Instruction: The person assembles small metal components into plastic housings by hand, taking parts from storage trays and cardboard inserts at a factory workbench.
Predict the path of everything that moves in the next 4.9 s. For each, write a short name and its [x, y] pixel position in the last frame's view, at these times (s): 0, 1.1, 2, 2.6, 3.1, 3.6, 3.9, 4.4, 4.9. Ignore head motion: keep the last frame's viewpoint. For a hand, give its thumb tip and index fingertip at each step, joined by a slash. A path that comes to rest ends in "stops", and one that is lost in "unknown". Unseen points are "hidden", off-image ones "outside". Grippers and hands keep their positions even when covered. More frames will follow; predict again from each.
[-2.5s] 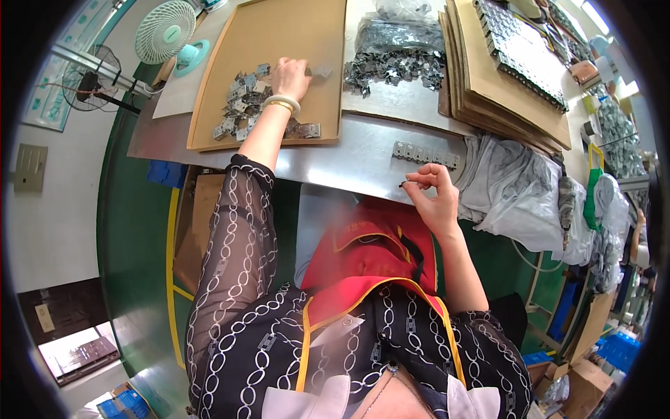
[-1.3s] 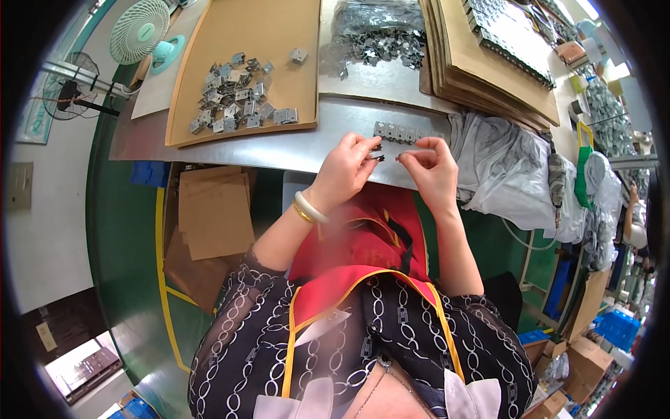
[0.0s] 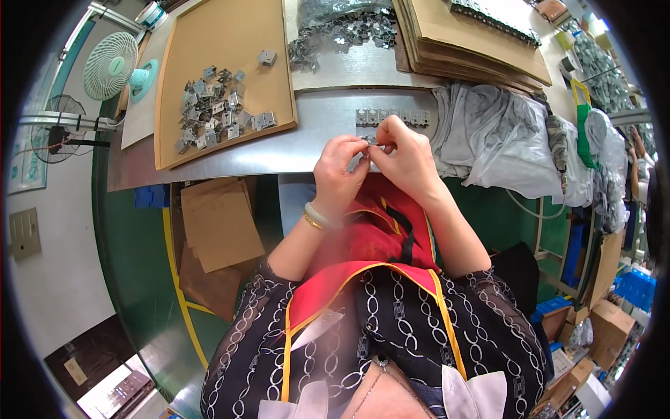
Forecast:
square gray housing: [364, 144] [373, 171] [326, 110] [350, 116] stops
small dark metal clip: hidden hidden [346, 54] [364, 120] [359, 144] [368, 150] [362, 152] [366, 150] [373, 148]
square gray housing: [267, 58] [267, 58] [267, 58] [267, 58] [267, 58] [267, 58] [267, 58] [269, 57] [266, 82]
left hand: [365, 158]/[363, 144] [359, 178]/[364, 168] [333, 109]/[328, 104] [353, 129]/[356, 122] [354, 147]/[357, 145] [360, 156]/[362, 149] [344, 146]/[349, 138] [272, 58]/[266, 67] [265, 86]/[256, 73]
right hand: [371, 148]/[384, 135] [372, 184]/[364, 151] [352, 57]/[357, 46] [372, 125]/[376, 105] [371, 144]/[374, 132] [373, 151]/[374, 143] [368, 154]/[373, 142] [371, 150]/[383, 134] [378, 147]/[389, 134]

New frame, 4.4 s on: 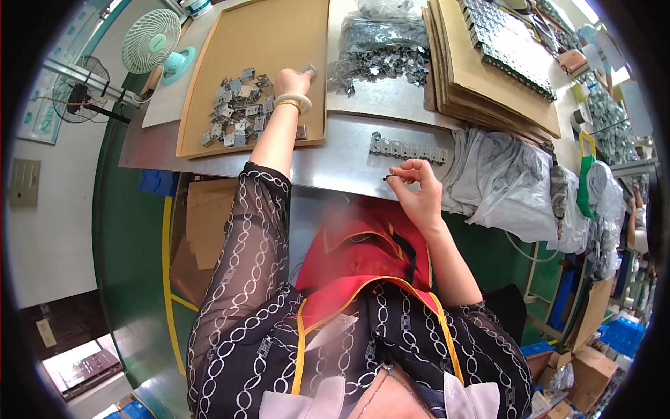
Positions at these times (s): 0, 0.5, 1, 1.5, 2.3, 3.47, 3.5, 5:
square gray housing: hidden hidden [371, 158] [382, 175] [392, 171] [392, 202] [391, 201] hidden
square gray housing: [310, 71] [305, 95] [312, 112] stops
left hand: [312, 73]/[304, 80] [303, 99]/[297, 84] [360, 154]/[366, 146] [378, 183]/[379, 167] [386, 183]/[386, 172] [381, 213]/[388, 204] [381, 214]/[388, 205] [372, 141]/[376, 133]
right hand: [392, 177]/[405, 165] [398, 176]/[411, 166] [394, 177]/[408, 166] [399, 173]/[414, 165] [396, 175]/[405, 167] [387, 207]/[389, 194] [387, 208]/[389, 194] [387, 145]/[387, 133]

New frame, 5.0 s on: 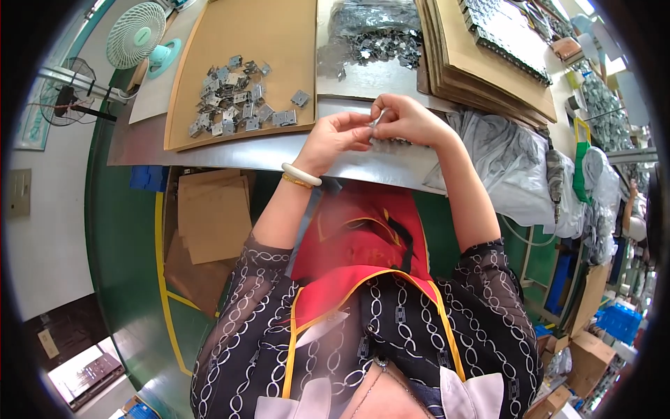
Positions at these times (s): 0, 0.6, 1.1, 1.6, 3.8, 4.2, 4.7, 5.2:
square gray housing: [299, 98] [299, 98] [299, 98] [304, 94] [380, 153] [383, 155] [386, 166] [387, 185]
small dark metal clip: [375, 123] [383, 151] [373, 168] [386, 170] [386, 154] [388, 157] hidden hidden
left hand: [363, 125]/[367, 116] [375, 159]/[376, 153] [358, 165]/[364, 158] [303, 91]/[306, 86] [376, 164]/[376, 152] [378, 166]/[378, 156] [381, 177]/[383, 169] [380, 194]/[384, 189]
right hand: [378, 129]/[379, 117] [390, 156]/[403, 151] [382, 172]/[390, 158] [391, 170]/[407, 158] [387, 155]/[398, 149] [388, 157]/[398, 150] [383, 173]/[385, 156] [382, 193]/[383, 178]

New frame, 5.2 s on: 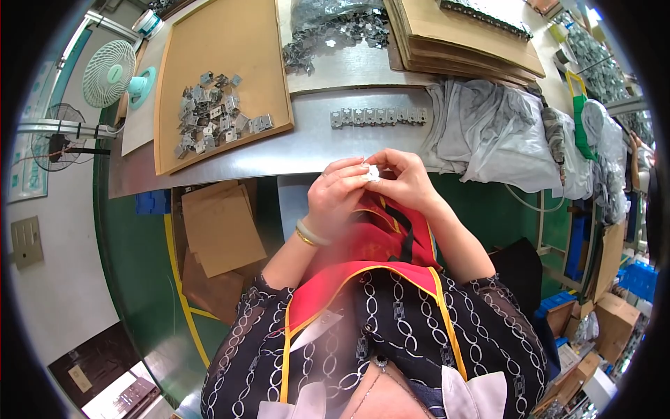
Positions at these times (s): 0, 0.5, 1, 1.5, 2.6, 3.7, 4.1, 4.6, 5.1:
square gray housing: [372, 172] [373, 193] [374, 207] [366, 251] [369, 201] [368, 191] [363, 183] [320, 121] [333, 123]
left hand: [365, 182]/[367, 177] [366, 200]/[365, 195] [362, 221]/[362, 215] [360, 260]/[362, 250] [363, 216]/[364, 197] [360, 200]/[360, 178] [355, 192]/[355, 172] [322, 126]/[313, 120] [344, 133]/[336, 112]
right hand: [369, 180]/[369, 165] [364, 196]/[372, 180] [367, 213]/[375, 200] [364, 254]/[369, 240] [377, 213]/[375, 190] [374, 201]/[382, 173] [373, 189]/[380, 165] [377, 181]/[376, 172] [366, 107]/[367, 99]

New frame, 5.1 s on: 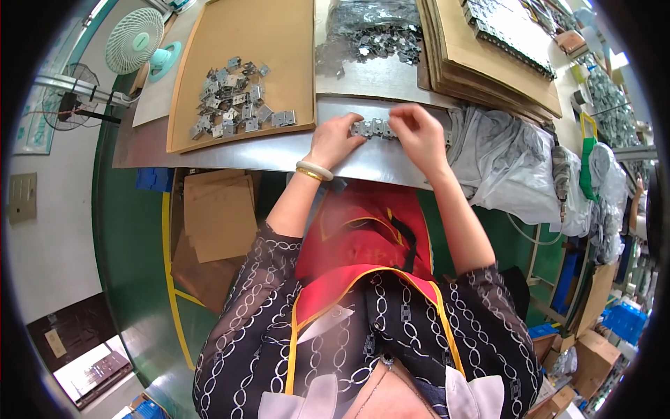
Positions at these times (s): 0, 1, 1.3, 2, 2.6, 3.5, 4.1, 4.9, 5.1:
square gray housing: [288, 117] [288, 117] [288, 117] [288, 117] [291, 118] [290, 99] [314, 98] [372, 169] [373, 167]
small dark metal clip: hidden [389, 65] [359, 126] [368, 166] [368, 179] [372, 177] [389, 166] [380, 159] [381, 157]
left hand: [365, 141]/[361, 119] [357, 127]/[354, 112] [348, 134]/[354, 115] [355, 173]/[359, 166] [292, 116]/[297, 105] [290, 99]/[295, 84] [306, 99]/[312, 88] [373, 175]/[373, 157] [375, 174]/[374, 156]
right hand: [392, 120]/[394, 113] [382, 62]/[384, 61] [365, 112]/[360, 115] [369, 171]/[373, 159] [375, 179]/[384, 168] [380, 175]/[390, 164] [392, 163]/[404, 154] [386, 161]/[408, 156] [383, 163]/[404, 157]

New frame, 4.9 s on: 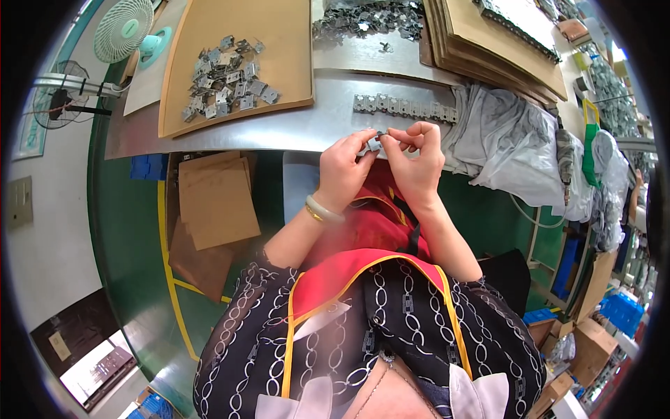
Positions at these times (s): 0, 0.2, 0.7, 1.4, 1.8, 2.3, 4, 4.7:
square gray housing: [373, 145] [375, 142] [382, 137] [385, 141] [388, 149] [389, 173] hidden [347, 103]
small dark metal clip: [385, 47] [385, 47] [385, 47] [385, 47] [385, 47] [385, 47] [372, 106] [366, 123]
left hand: [374, 152]/[374, 132] [376, 150]/[375, 132] [378, 150]/[376, 134] [377, 153]/[378, 138] [378, 159]/[382, 147] [376, 181]/[384, 172] [366, 112]/[368, 104] [359, 128]/[359, 124]
right hand: [387, 137]/[410, 131] [385, 139]/[407, 132] [387, 140]/[402, 133] [388, 143]/[402, 136] [381, 157]/[382, 137] [383, 179]/[384, 162] [383, 107]/[377, 102] [378, 137]/[375, 123]

